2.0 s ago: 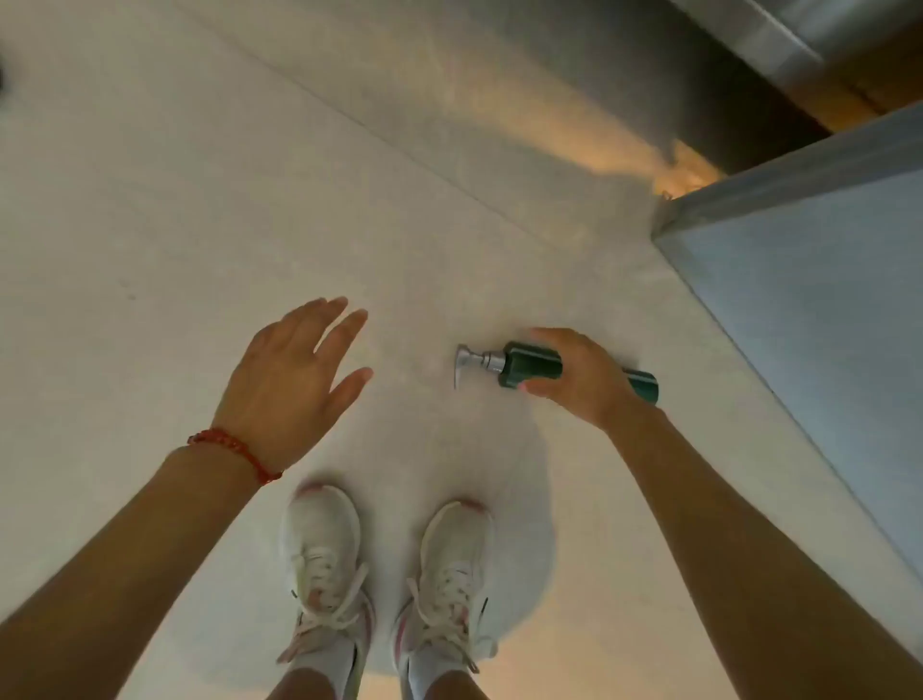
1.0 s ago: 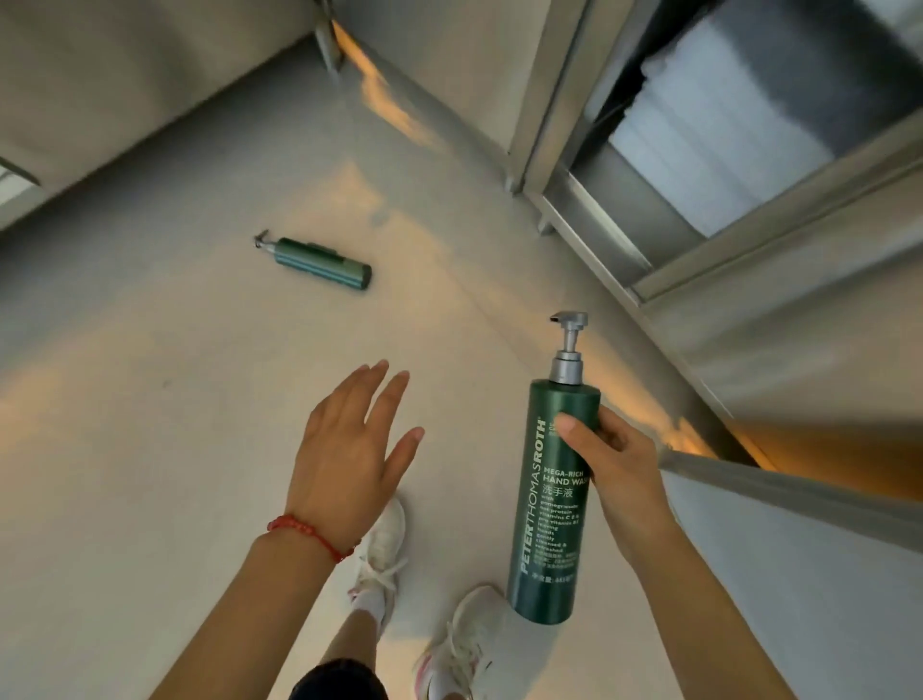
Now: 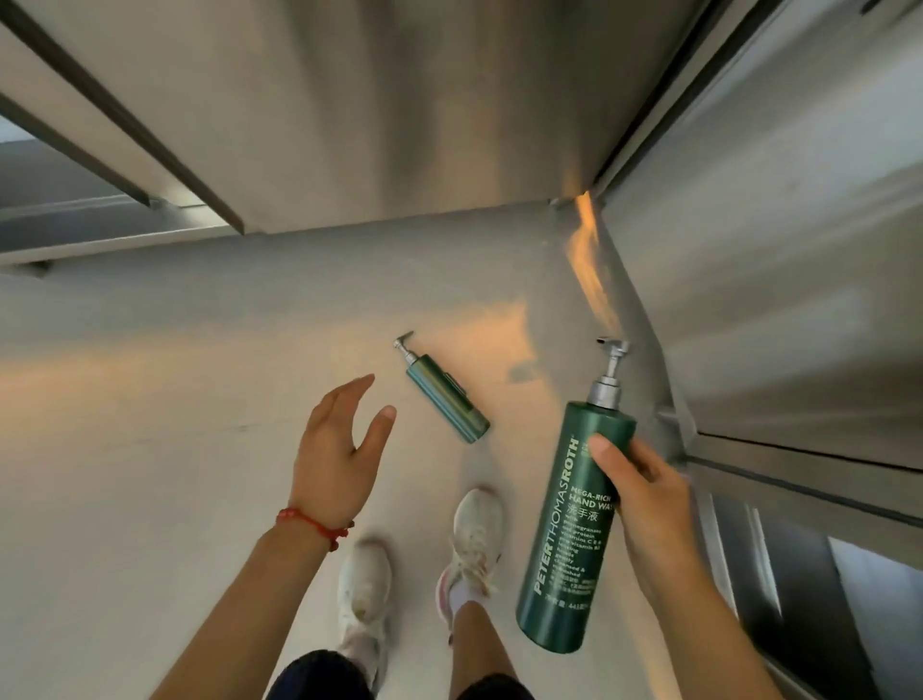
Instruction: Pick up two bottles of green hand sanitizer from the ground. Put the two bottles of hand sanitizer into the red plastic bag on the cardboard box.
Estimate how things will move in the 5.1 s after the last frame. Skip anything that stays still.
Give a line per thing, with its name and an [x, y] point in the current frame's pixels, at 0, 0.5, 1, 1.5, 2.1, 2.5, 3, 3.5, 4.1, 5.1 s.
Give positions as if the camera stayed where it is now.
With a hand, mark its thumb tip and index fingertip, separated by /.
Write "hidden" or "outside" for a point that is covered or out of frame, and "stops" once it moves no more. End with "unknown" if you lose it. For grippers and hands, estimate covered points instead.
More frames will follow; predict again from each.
green pump bottle: [578, 512] [534, 413] [532, 409] [525, 383] hidden hidden hidden hidden hidden outside
green pump bottle: [444, 394] [444, 394] [440, 388] [374, 393] hidden hidden hidden hidden hidden hidden
left hand: [389, 406]/[374, 376] [424, 356]/[416, 377] [427, 354]/[422, 363] [367, 311]/[361, 307] unknown
right hand: [585, 444]/[585, 430] [520, 364]/[522, 358] [515, 360]/[516, 357] [503, 268]/[503, 270] unknown

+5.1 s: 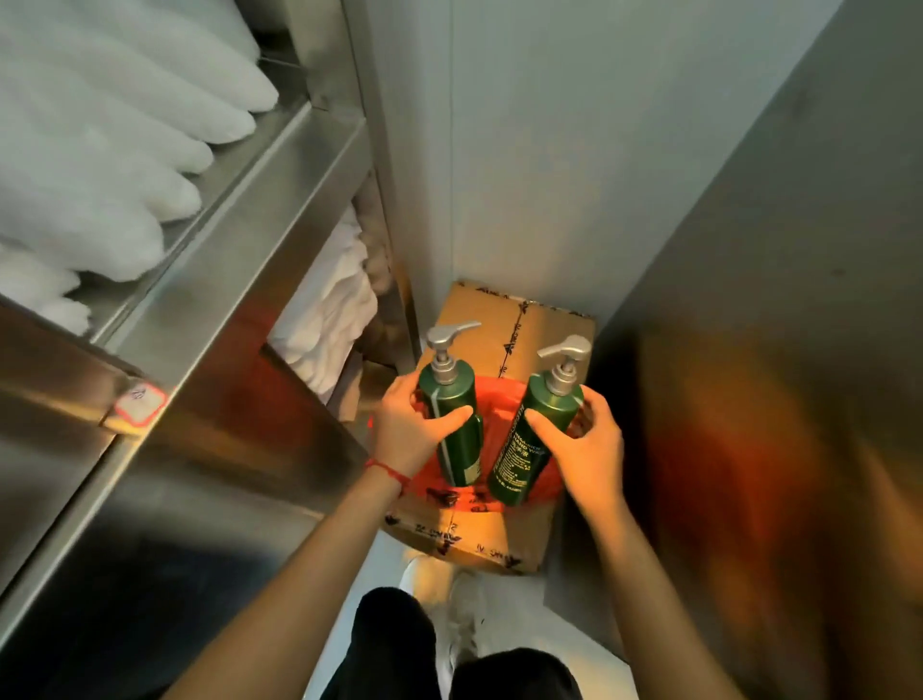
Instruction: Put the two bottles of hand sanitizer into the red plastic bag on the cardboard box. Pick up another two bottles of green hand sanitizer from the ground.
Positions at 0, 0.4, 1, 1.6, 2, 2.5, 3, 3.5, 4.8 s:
green pump bottle: [537, 430] [529, 405] [528, 406] [520, 401] [513, 399] [513, 399] [513, 399] [513, 399] hidden
green pump bottle: [453, 416] [466, 391] [484, 394] [480, 390] [477, 392] [477, 392] [477, 392] [477, 392] hidden
left hand: [468, 411]/[443, 373] [476, 400]/[460, 362] [485, 406]/[476, 365] [478, 402]/[465, 364] [454, 411]/[442, 376] [426, 563]/[394, 517] outside outside unknown
right hand: [527, 417]/[561, 382] [504, 406]/[535, 376] [498, 409]/[529, 375] [505, 413]/[537, 380] [516, 431]/[543, 400] [487, 551]/[495, 486] outside/[348, 698] outside unknown

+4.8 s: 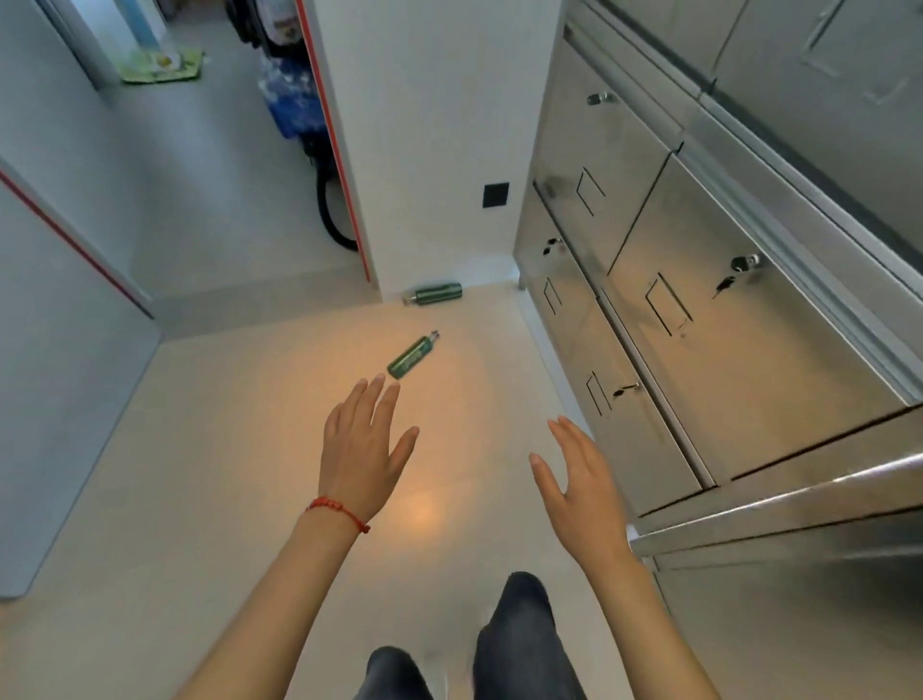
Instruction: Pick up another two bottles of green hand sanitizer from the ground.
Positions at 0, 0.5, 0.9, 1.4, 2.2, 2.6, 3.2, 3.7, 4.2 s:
green pump bottle: [412, 355] [412, 355] [412, 355] [412, 355] [412, 358] [411, 334] [403, 311] [414, 332] [394, 321]
green pump bottle: [434, 294] [434, 294] [434, 294] [434, 294] [434, 294] [434, 294] [434, 294] [437, 297] [417, 303]
left hand: [413, 426]/[393, 400] [432, 260]/[413, 243] [420, 199]/[406, 201] [429, 233]/[421, 234] [428, 349]/[418, 342] [417, 316]/[412, 320] [396, 293]/[396, 299] [409, 319]/[405, 322] [387, 307]/[385, 310]
right hand: [533, 457]/[547, 416] [521, 250]/[528, 233] [487, 194]/[495, 185] [472, 219]/[478, 217] [461, 318]/[462, 316] [446, 302]/[447, 299] [420, 280]/[420, 273] [419, 305]/[420, 297] [398, 292]/[401, 292]

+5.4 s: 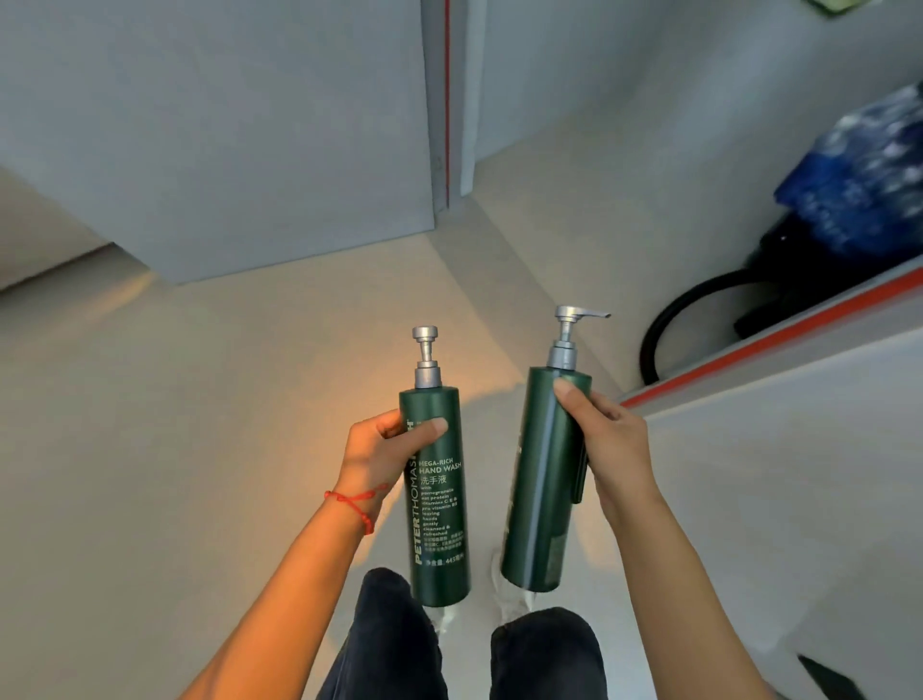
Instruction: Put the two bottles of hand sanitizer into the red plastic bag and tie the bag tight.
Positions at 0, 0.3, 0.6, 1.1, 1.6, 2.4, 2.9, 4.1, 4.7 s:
green pump bottle: [434, 483] [396, 504] [324, 614] outside hidden hidden hidden hidden hidden
green pump bottle: [547, 465] [529, 459] [457, 502] outside hidden hidden hidden hidden hidden
left hand: [443, 424]/[441, 416] [389, 427]/[387, 418] [283, 515]/[275, 508] outside unknown
right hand: [553, 382]/[548, 389] [513, 366]/[511, 387] [397, 409]/[404, 419] outside unknown

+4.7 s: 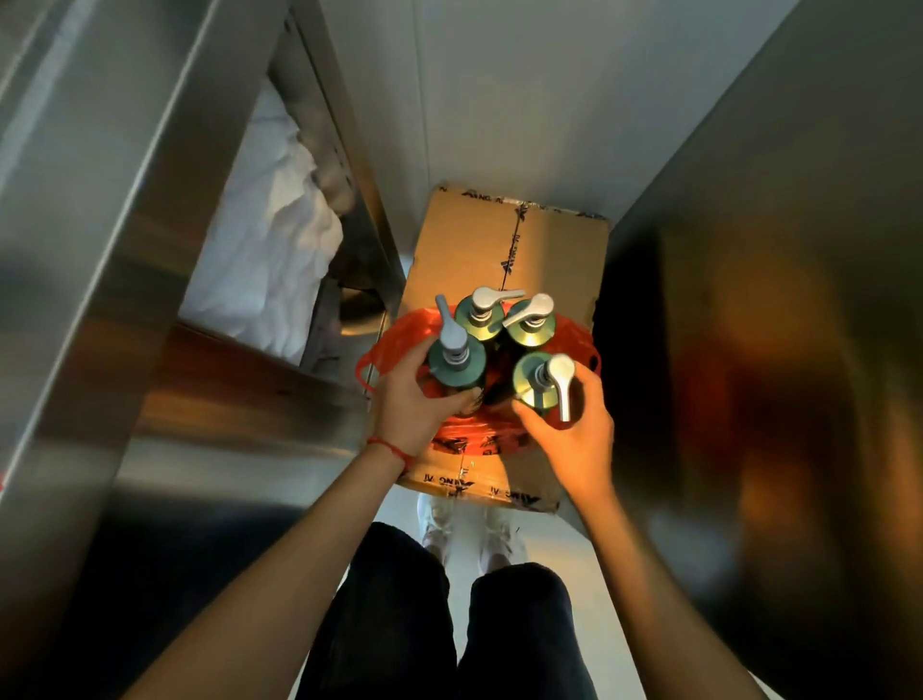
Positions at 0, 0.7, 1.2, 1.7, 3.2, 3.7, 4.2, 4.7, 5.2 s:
green pump bottle: [457, 368] [471, 378] [469, 382] [469, 389] [475, 380] stops
red plastic bag: [480, 390] [480, 390] [480, 390] [480, 390] [491, 366] [513, 367] [511, 361] [511, 349] [506, 348]
left hand: [481, 394]/[453, 338] [488, 405]/[467, 350] [490, 408]/[466, 354] [482, 410]/[456, 358] [380, 334]/[383, 332] [436, 280]/[448, 274] [430, 263]/[430, 244] [540, 243]/[551, 213] [548, 271]/[564, 240]
right hand: [515, 407]/[554, 364] [503, 403]/[537, 363] [501, 406]/[536, 363] [513, 409]/[547, 362] [614, 360]/[608, 355] [648, 296]/[645, 294] [633, 302]/[639, 287] [562, 252]/[557, 239] [537, 239]/[536, 230]

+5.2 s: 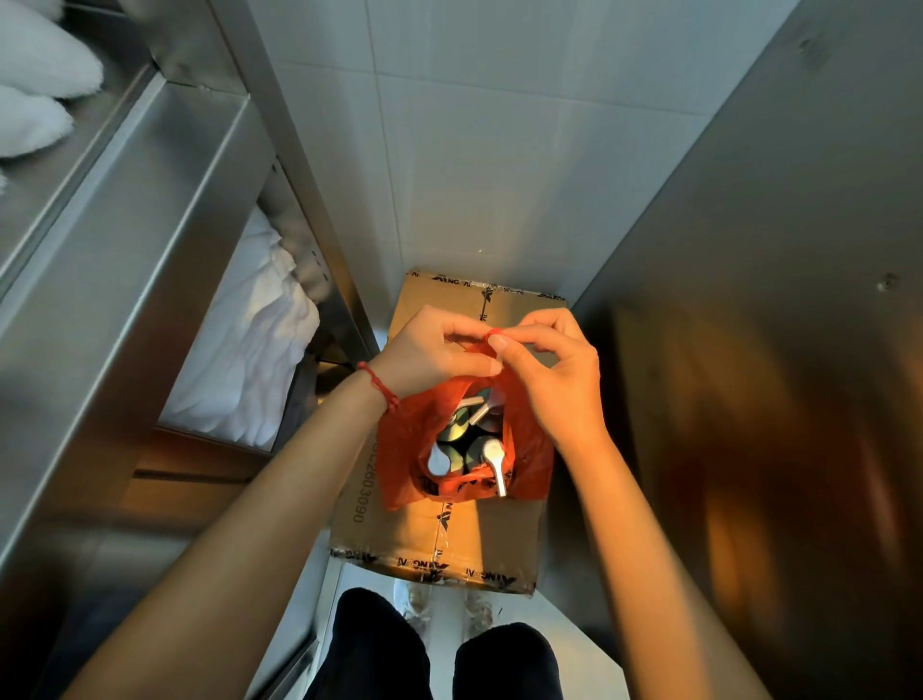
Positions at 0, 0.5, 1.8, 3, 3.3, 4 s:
left hand: [502, 365]/[515, 337] [499, 342]/[506, 361] [478, 342]/[485, 349] [473, 336]/[476, 356] [465, 333]/[481, 339] [398, 387]/[412, 393]
right hand: [491, 338]/[490, 330] [503, 355]/[501, 328] [462, 386]/[476, 398] [481, 382]/[481, 379] [486, 373]/[482, 366] [537, 401]/[550, 387]

